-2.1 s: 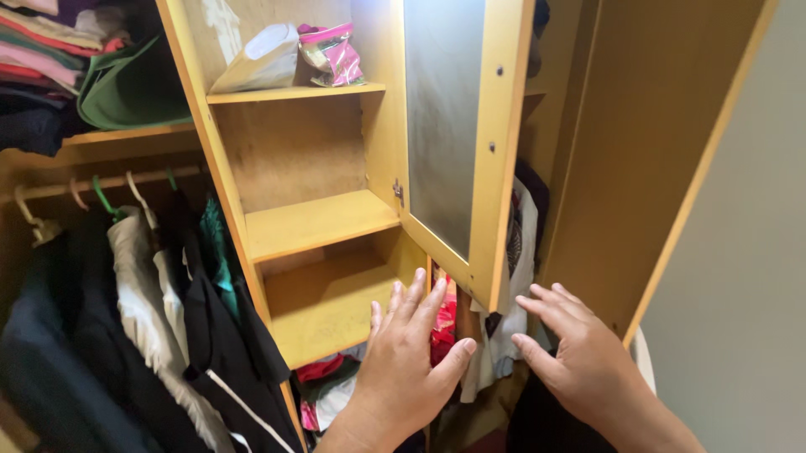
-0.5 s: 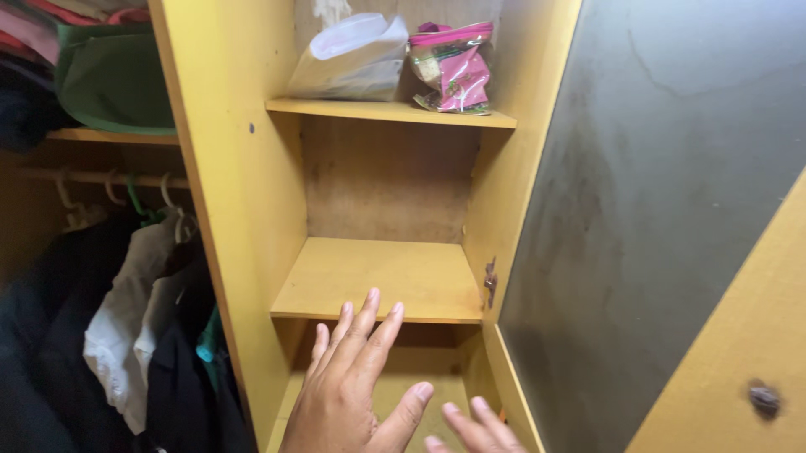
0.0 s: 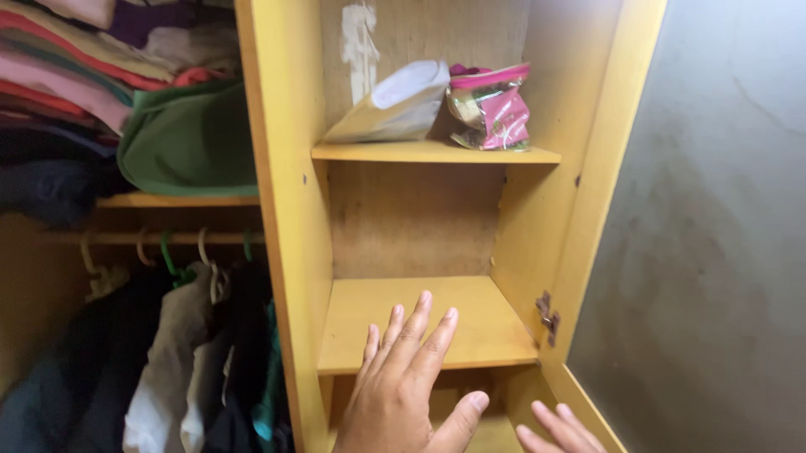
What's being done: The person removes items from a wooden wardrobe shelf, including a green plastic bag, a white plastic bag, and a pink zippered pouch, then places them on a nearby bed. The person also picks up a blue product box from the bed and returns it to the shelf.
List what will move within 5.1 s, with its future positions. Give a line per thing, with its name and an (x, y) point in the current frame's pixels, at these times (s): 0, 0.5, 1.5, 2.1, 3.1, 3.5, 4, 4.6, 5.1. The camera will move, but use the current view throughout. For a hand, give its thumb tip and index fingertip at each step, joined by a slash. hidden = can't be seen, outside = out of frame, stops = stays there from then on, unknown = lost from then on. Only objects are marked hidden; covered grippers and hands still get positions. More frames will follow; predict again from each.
white translucent plastic bag: (395, 107) (395, 107) (395, 107) (395, 107) (399, 115) (408, 119) (408, 159) (422, 167) (429, 234)
left hand: (478, 400)/(447, 315) (408, 338)/(393, 263) (405, 275)/(382, 207) (408, 219)/(388, 152) (395, 194)/(345, 126) (400, 133)/(375, 118) (375, 185)/(373, 178) (369, 207)/(385, 151) (428, 291)/(413, 246)
right hand: outside/(530, 429) (452, 348)/(467, 307) (423, 223)/(435, 192) (410, 122)/(415, 59) (432, 100)/(430, 83) (431, 135)/(431, 110) (461, 140)/(445, 133) (469, 194)/(451, 150) (497, 216)/(468, 204)

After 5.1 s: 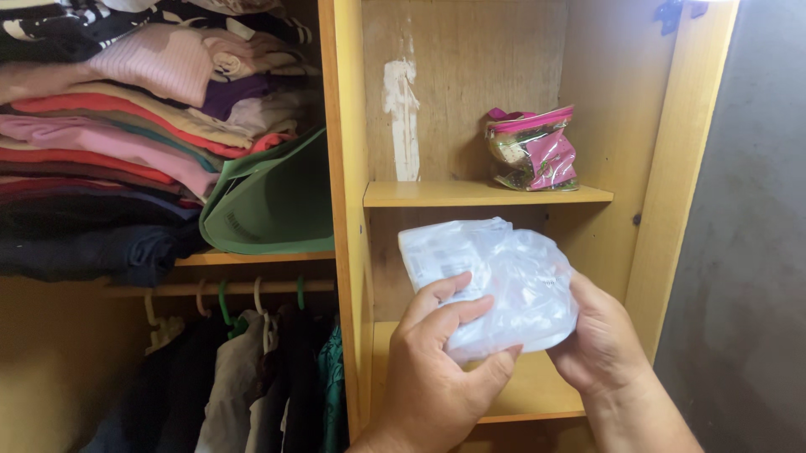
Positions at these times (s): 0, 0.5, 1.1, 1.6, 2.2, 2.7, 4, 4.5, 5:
white translucent plastic bag: (491, 284) (510, 275) (491, 255) (490, 262) (476, 250) (467, 242) (475, 256) (472, 256) (478, 255)
pink and gold zippered pouch: (531, 150) (531, 150) (531, 150) (531, 150) (531, 150) (515, 137) (485, 149) (483, 150) (493, 151)
left hand: (510, 353)/(487, 303) (449, 289)/(458, 264) (439, 250)/(439, 245) (442, 257)/(432, 254) (424, 244)/(418, 251) (421, 247)/(414, 239) stops
right hand: (565, 265)/(529, 252) (588, 271)/(531, 257) (517, 302)/(508, 293) (525, 286)/(517, 298) (525, 280)/(514, 280) (506, 179)/(523, 155) (505, 145)/(514, 137) (515, 141)/(516, 127) (534, 152)/(546, 152)

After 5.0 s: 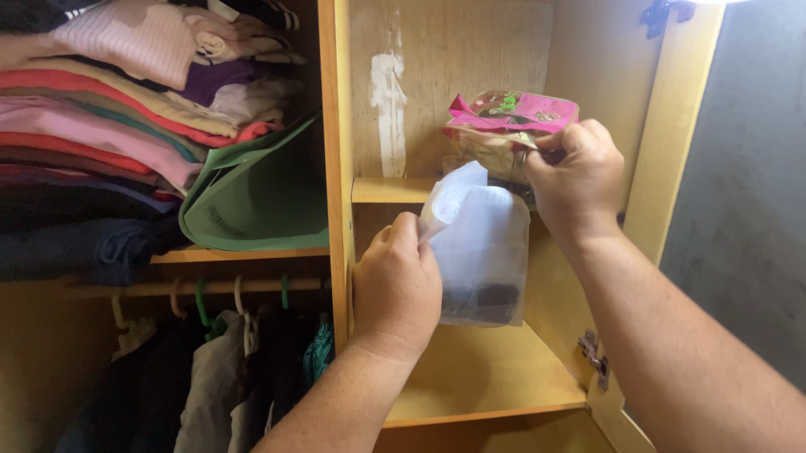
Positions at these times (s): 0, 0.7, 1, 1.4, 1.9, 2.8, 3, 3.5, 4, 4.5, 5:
white translucent plastic bag: (479, 249) (496, 328) (506, 396) outside outside outside outside hidden hidden hidden hidden
pink and gold zippered pouch: (506, 141) (539, 227) (563, 300) (636, 435) outside outside hidden hidden hidden hidden hidden
left hand: (422, 243)/(416, 234) (426, 293)/(420, 288) (438, 351)/(433, 349) outside/(427, 448) outside outside outside unknown
right hand: (531, 147)/(543, 147) (590, 251)/(602, 267) (606, 322)/(616, 330) (643, 421)/(659, 422) outside outside unknown

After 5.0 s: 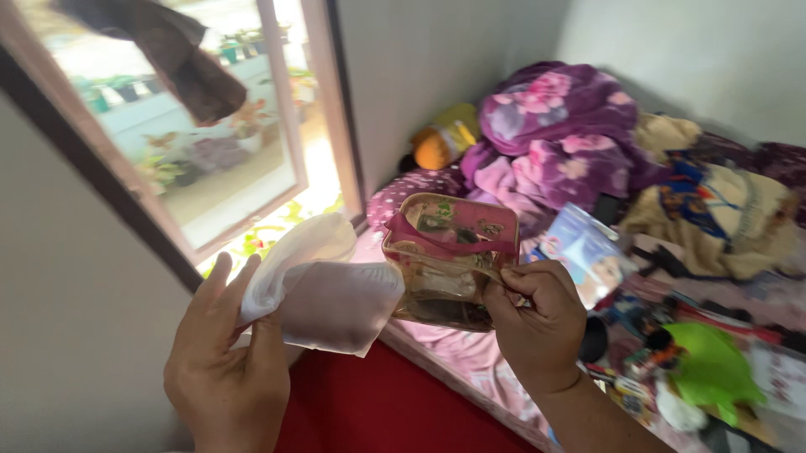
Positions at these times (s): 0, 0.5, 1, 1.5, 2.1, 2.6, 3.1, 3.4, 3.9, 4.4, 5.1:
white translucent plastic bag: (325, 289) (520, 253) (740, 247) outside outside outside outside outside outside outside outside
pink and gold zippered pouch: (451, 259) (650, 249) outside outside outside outside outside outside outside outside outside
left hand: (269, 299)/(251, 261) (508, 244)/(504, 210) (760, 226)/(763, 192) outside outside outside outside outside outside outside outside
right hand: (495, 281)/(506, 279) (694, 275)/(714, 273) outside outside outside outside outside outside outside outside outside

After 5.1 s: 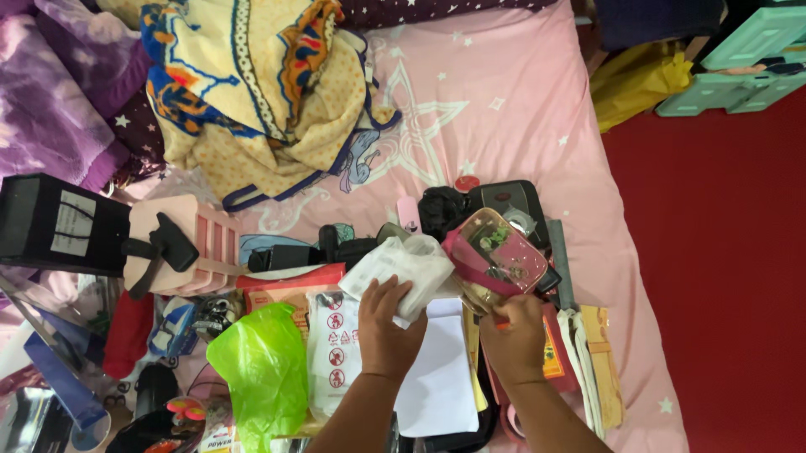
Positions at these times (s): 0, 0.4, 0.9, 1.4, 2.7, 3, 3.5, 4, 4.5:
white translucent plastic bag: (403, 271) (407, 298) (405, 298) (388, 283) stops
pink and gold zippered pouch: (494, 258) (492, 261) (480, 266) (486, 265) (472, 296) (472, 296) hidden hidden hidden
left hand: (419, 311)/(408, 284) (414, 350)/(403, 310) (415, 366)/(393, 311) (412, 373)/(388, 311) outside outside outside unknown
right hand: (488, 314)/(497, 310) (492, 315)/(500, 309) (477, 323)/(481, 313) (476, 327)/(481, 303) (395, 398)/(397, 375) (254, 430)/(254, 377) outside unknown

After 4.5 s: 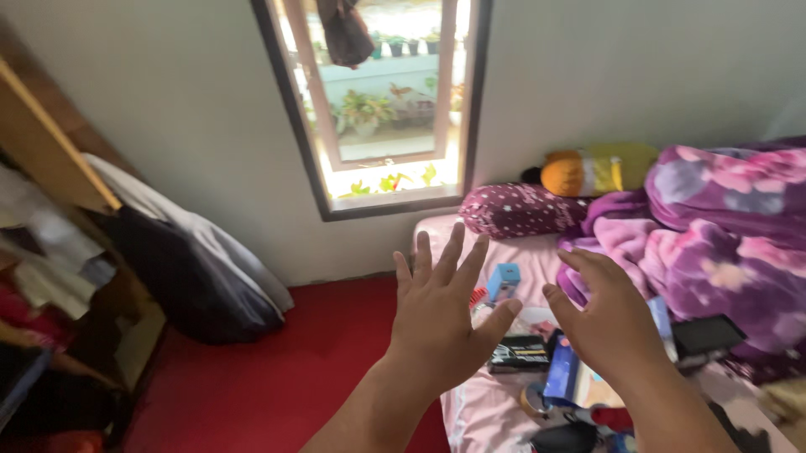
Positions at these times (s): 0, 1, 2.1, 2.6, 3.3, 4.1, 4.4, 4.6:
left hand: (516, 307)/(481, 237) (411, 254)/(382, 195) (438, 169)/(421, 124) (490, 170)/(483, 133) (560, 185)/(570, 152) (663, 246)/(672, 206) (676, 252)/(686, 216) (677, 263)/(685, 227)
right hand: (548, 288)/(564, 252) (462, 228)/(476, 202) (476, 183)/(489, 162) (536, 192)/(554, 176) (636, 261)/(665, 258) (709, 312)/(738, 312) (712, 319)/(739, 316) (712, 344)/(735, 347)

